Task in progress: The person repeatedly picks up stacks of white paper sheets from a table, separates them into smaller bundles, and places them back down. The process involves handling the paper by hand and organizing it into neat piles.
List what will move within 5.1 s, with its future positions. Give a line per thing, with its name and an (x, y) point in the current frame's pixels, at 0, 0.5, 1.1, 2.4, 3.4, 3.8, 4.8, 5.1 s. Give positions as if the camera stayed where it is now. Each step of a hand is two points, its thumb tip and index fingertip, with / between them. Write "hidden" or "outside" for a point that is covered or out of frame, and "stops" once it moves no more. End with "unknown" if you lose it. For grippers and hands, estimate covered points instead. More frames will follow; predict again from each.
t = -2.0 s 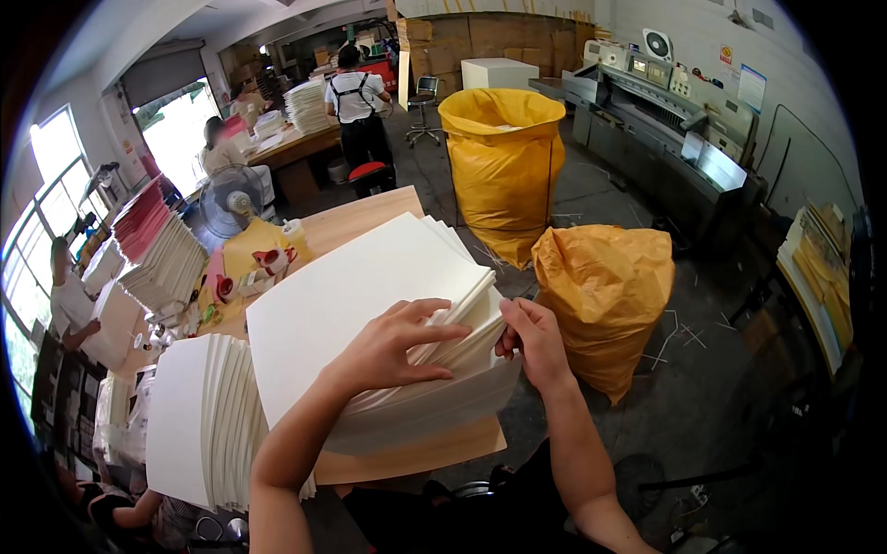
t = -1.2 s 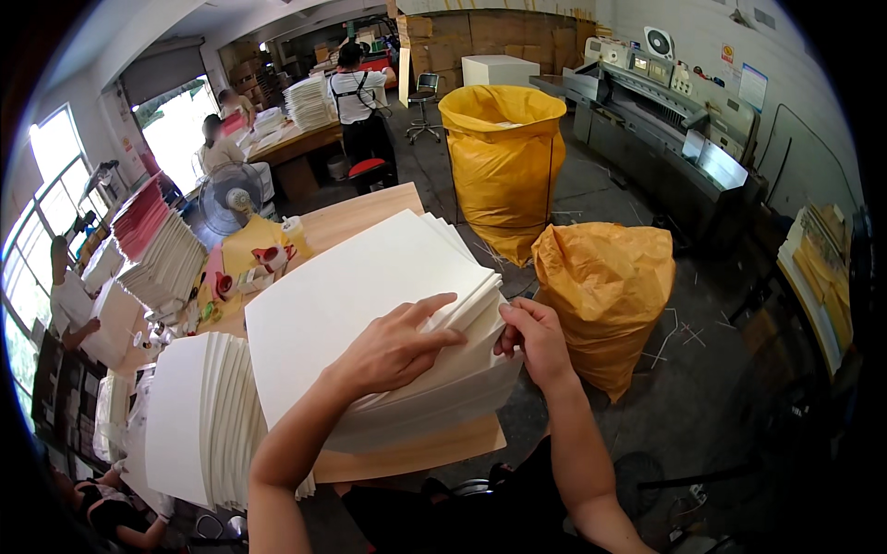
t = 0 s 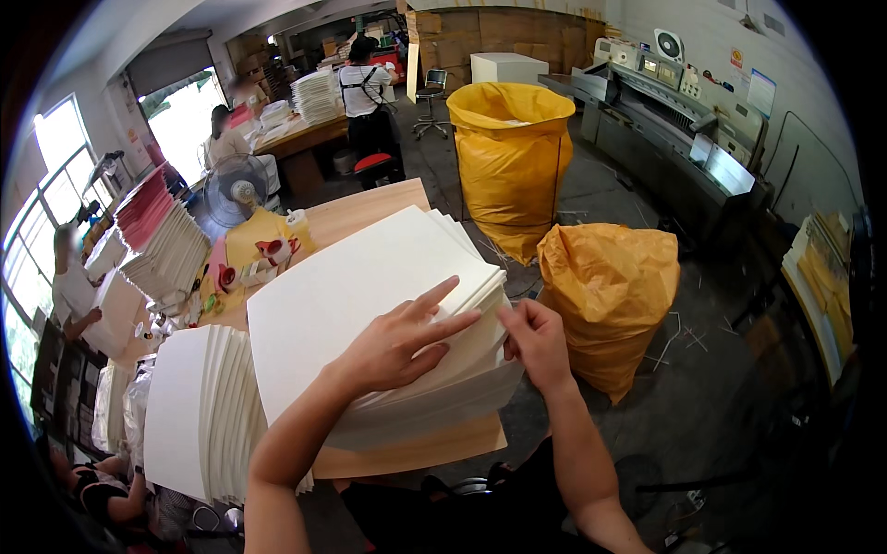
bundle of white paper sheets: (364, 298) (360, 295) (359, 309) (366, 342) (361, 343) (319, 383) (172, 412) (171, 412)
left hand: (445, 352)/(471, 332) (452, 370)/(471, 338) (438, 355)/(445, 316) (355, 423)/(367, 399) (355, 430)/(362, 401) (321, 482)/(319, 453) (177, 472)/(184, 458) (217, 516)/(200, 513)
right hand: (511, 305)/(516, 332) (543, 308)/(544, 332) (474, 387)/(469, 338) (469, 371)/(481, 339) (477, 366)/(488, 337) (467, 368)/(477, 333) (467, 385)/(475, 336) (498, 373)/(512, 325)

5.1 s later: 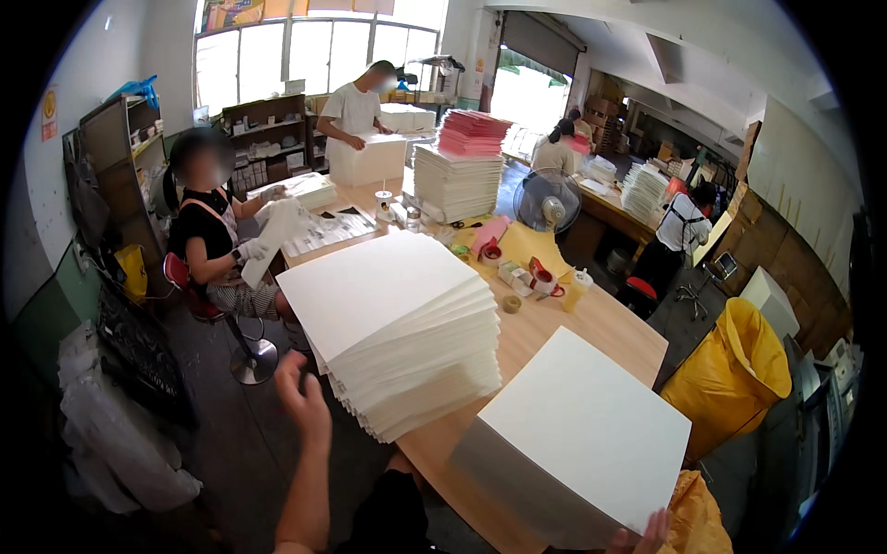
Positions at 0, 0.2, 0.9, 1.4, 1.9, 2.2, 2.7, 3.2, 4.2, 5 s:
squared stack of white paper: (579, 440) (579, 440) (581, 437) (580, 437) (582, 439) (586, 438) (538, 497) stops
left hand: (308, 376)/(298, 357) (420, 406)/(418, 381) (487, 410)/(492, 386) (499, 436)/(488, 388) (494, 439)/(481, 386) (492, 435)/(479, 384) (486, 413)/(480, 366) (611, 495)/(615, 494) (600, 507)/(637, 483) (608, 505)/(640, 486)
right hand: (622, 530)/(658, 512) (669, 528)/(676, 510) (658, 527)/(665, 502) (625, 530)/(662, 513) (620, 527)/(656, 509) (620, 526)/(656, 508) (648, 531)/(655, 509) (644, 532)/(635, 546) (685, 492)/(669, 514) (684, 492)/(664, 515)

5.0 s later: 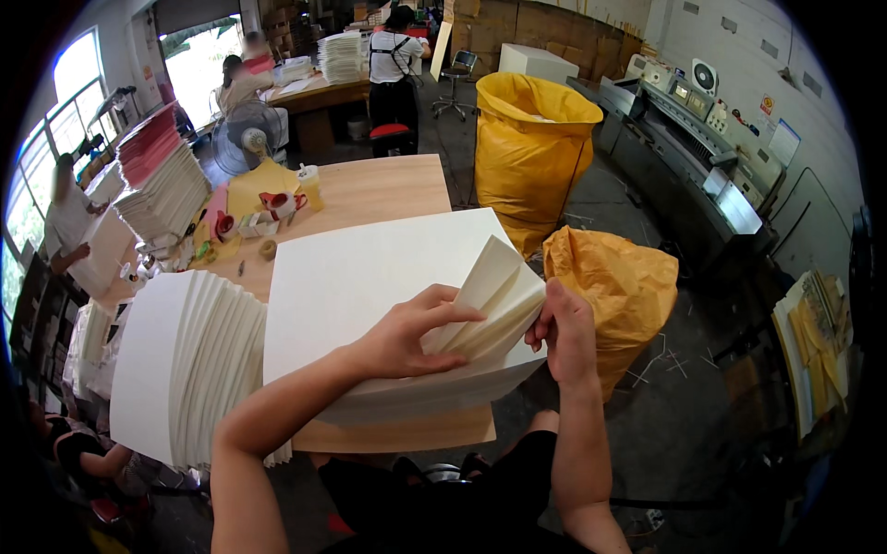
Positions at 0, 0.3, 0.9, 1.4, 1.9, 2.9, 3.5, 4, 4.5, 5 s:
bundle of white paper sheets: (395, 291) (398, 291) (399, 291) (383, 294) stops
left hand: (466, 364)/(479, 321) (466, 368)/(480, 334) (467, 371)/(483, 333) (473, 373)/(504, 334) (485, 359)/(500, 322) stops
right hand: (540, 286)/(543, 321) (540, 281)/(545, 315) (545, 282)/(546, 313) (483, 378)/(482, 350) (493, 370)/(495, 339) stops

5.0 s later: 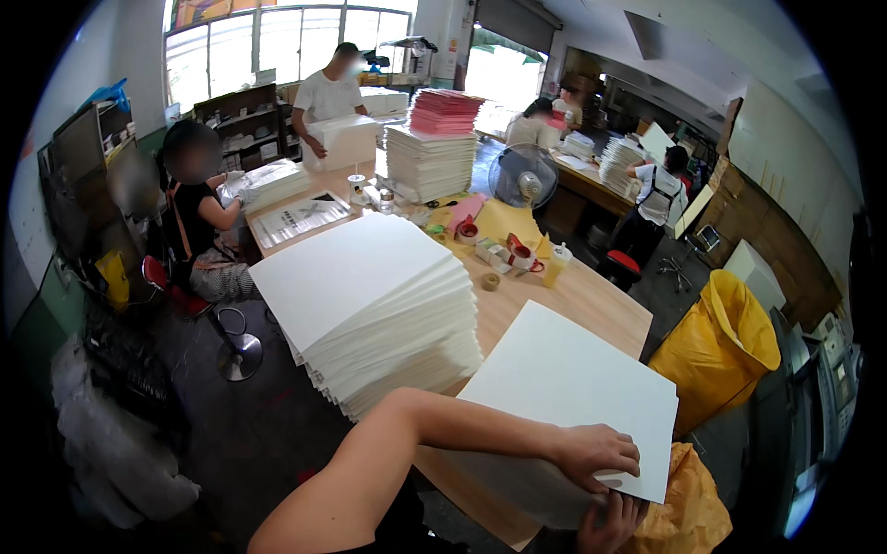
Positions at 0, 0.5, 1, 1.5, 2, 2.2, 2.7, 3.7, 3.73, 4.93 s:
bundle of white paper sheets: (575, 396) (577, 396) (575, 395) (574, 391) (575, 391) (574, 393) (573, 391) (575, 395) (575, 393) (593, 404)
left hand: (602, 489)/(631, 475) (601, 488)/(633, 474) (601, 489)/(632, 474) (602, 489)/(631, 475) (600, 491)/(630, 475) (601, 492)/(630, 476) (601, 490)/(629, 475) (604, 491)/(632, 475) (603, 490)/(631, 475) (606, 465)/(637, 462)
right hand: (590, 503)/(612, 487) (590, 505)/(609, 490) (590, 504)/(607, 490) (594, 496)/(614, 485) (600, 494)/(614, 486) (600, 493)/(615, 487) (601, 490)/(614, 485) (604, 496)/(619, 487) (607, 497)/(622, 487) (659, 480)/(649, 502)

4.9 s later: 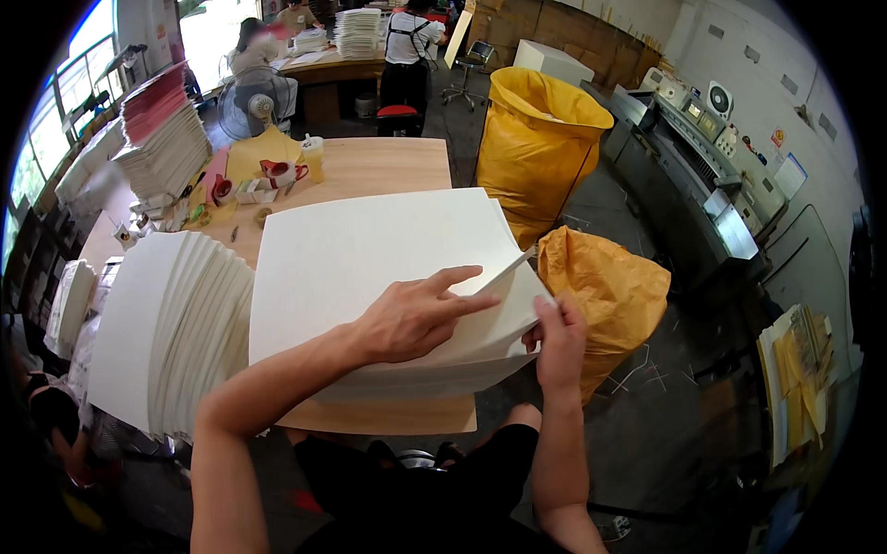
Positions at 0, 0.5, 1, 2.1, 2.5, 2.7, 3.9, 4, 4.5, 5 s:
left hand: (453, 321)/(485, 298) (463, 358)/(482, 317) (455, 332)/(483, 306) (453, 352)/(476, 311) (455, 343)/(479, 315) (454, 351)/(476, 314) (460, 342)/(487, 293) (457, 336)/(490, 290) (468, 332)/(497, 320) (464, 357)/(487, 319)
right hand: (530, 299)/(539, 326) (540, 278)/(542, 311) (533, 279)/(531, 315) (537, 277)/(536, 310) (536, 276)/(534, 309) (538, 284)/(536, 313) (536, 341)/(546, 353) (531, 328)/(545, 346) (558, 298)/(557, 322) (539, 288)/(542, 318)

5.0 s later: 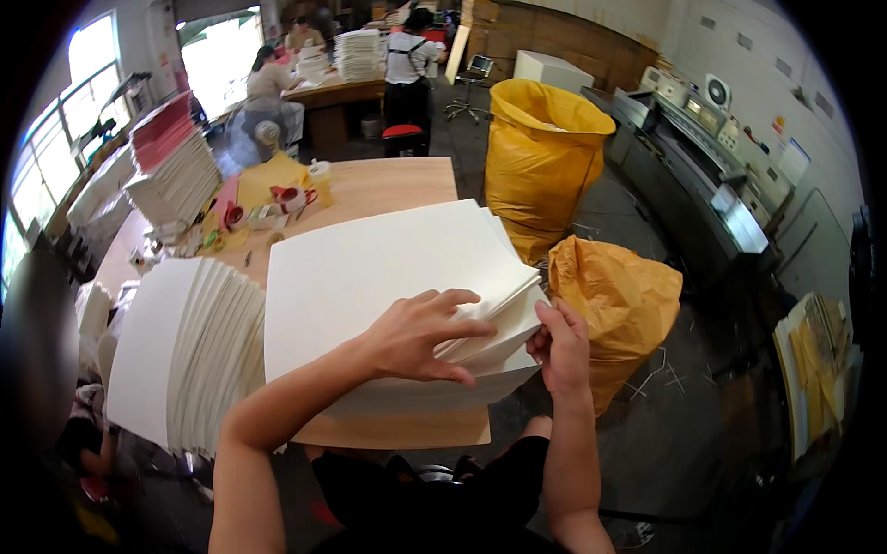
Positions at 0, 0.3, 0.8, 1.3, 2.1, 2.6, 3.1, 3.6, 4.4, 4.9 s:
bundle of white paper sheets: (392, 285) (400, 282) (405, 280) (405, 280) (405, 280) (408, 281) (390, 290) (387, 325) (137, 342) (158, 339)
left hand: (470, 371)/(491, 333) (462, 371)/(486, 334) (452, 352)/(479, 332) (459, 346)/(484, 323) (451, 357)/(479, 332) (462, 371)/(494, 341) (327, 370)/(333, 334) (338, 419)/(325, 404) (142, 428)/(141, 411) (141, 410)/(148, 400)
right hand: (541, 300)/(545, 329) (541, 301)/(539, 332) (533, 298)/(537, 329) (530, 300)/(529, 332) (534, 298)/(536, 328) (474, 376)/(485, 355) (465, 392)/(482, 356) (477, 373)/(493, 335) (471, 370)/(480, 328) (479, 373)/(496, 331)

